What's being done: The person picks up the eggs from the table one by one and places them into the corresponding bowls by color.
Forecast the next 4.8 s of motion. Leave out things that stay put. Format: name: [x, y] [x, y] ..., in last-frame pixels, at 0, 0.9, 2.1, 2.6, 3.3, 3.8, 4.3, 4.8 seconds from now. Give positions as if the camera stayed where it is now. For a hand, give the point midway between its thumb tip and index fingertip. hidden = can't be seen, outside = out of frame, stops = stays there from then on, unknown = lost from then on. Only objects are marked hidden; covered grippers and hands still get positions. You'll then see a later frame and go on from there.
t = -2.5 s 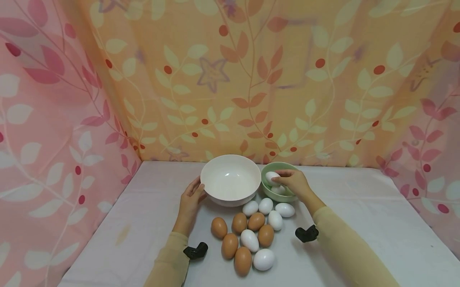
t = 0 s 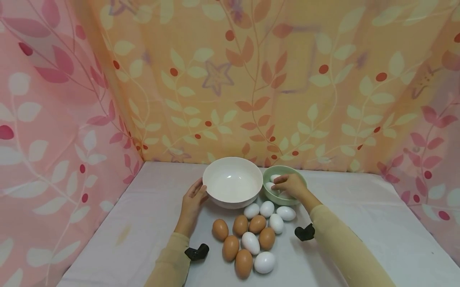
right hand: [272, 184] [286, 195] [273, 227] [269, 232] [266, 239] [263, 243] [263, 243] [262, 233]

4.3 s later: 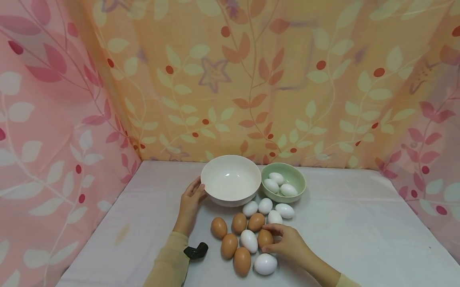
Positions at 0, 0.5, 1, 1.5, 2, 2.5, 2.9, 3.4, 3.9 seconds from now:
brown egg: [265, 240] [263, 233] [255, 215] [247, 191] [238, 184] [233, 181] [230, 180] [225, 184] [226, 187]
right hand: [262, 241] [261, 231] [252, 211] [244, 189] [234, 182] [229, 178] [226, 178] [221, 184] [221, 187]

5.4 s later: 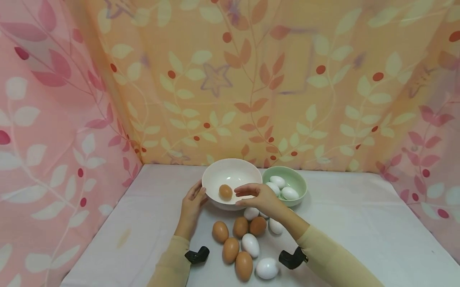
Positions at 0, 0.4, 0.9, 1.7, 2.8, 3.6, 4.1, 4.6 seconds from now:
right hand: [234, 198] [251, 210] [264, 230] [271, 256] [269, 267] [268, 269] [264, 271] [265, 271]

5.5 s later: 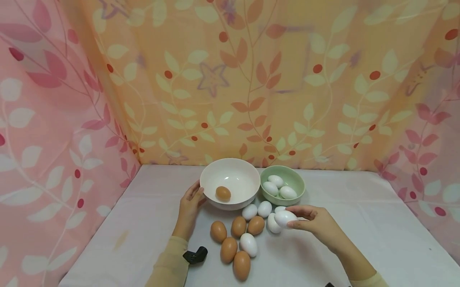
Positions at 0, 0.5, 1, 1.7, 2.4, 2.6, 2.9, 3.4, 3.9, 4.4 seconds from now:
white egg: [285, 219] [286, 202] [282, 191] [278, 189] [275, 189] [275, 190] [275, 191] stops
right hand: [286, 218] [287, 200] [282, 189] [278, 186] [274, 188] [273, 189] [273, 191] [273, 191] [276, 185] [280, 187]

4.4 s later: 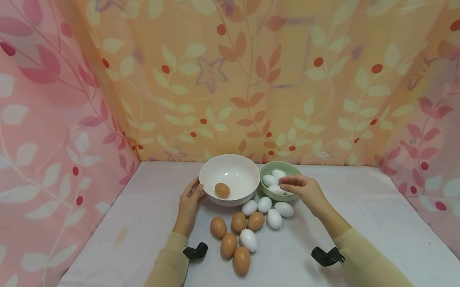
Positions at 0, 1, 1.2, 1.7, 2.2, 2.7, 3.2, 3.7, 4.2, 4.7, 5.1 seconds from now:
white egg: [274, 218] [274, 218] [274, 218] [274, 219] [272, 222] [272, 222] [272, 222] [273, 220] [278, 208] [283, 197] [284, 189]
white egg: [284, 209] [284, 209] [284, 209] [284, 209] [284, 209] [284, 209] [284, 209] [284, 209] [283, 211] [282, 213] [278, 224]
right hand: [280, 183] [277, 208] [277, 211] [276, 214] [272, 220] [270, 223] [269, 223] [270, 220] [276, 207] [282, 194] [284, 187]

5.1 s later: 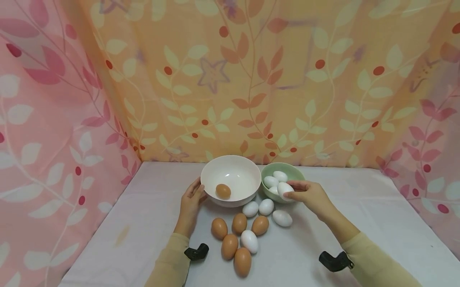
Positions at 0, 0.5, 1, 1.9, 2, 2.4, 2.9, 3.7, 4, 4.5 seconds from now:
white egg: [285, 191] [283, 186] [278, 182] [272, 181] [272, 181] [271, 181] [270, 186] stops
right hand: [285, 188] [281, 183] [277, 179] [271, 178] [271, 178] [269, 180] [272, 179] [286, 195] [286, 202] [285, 209]

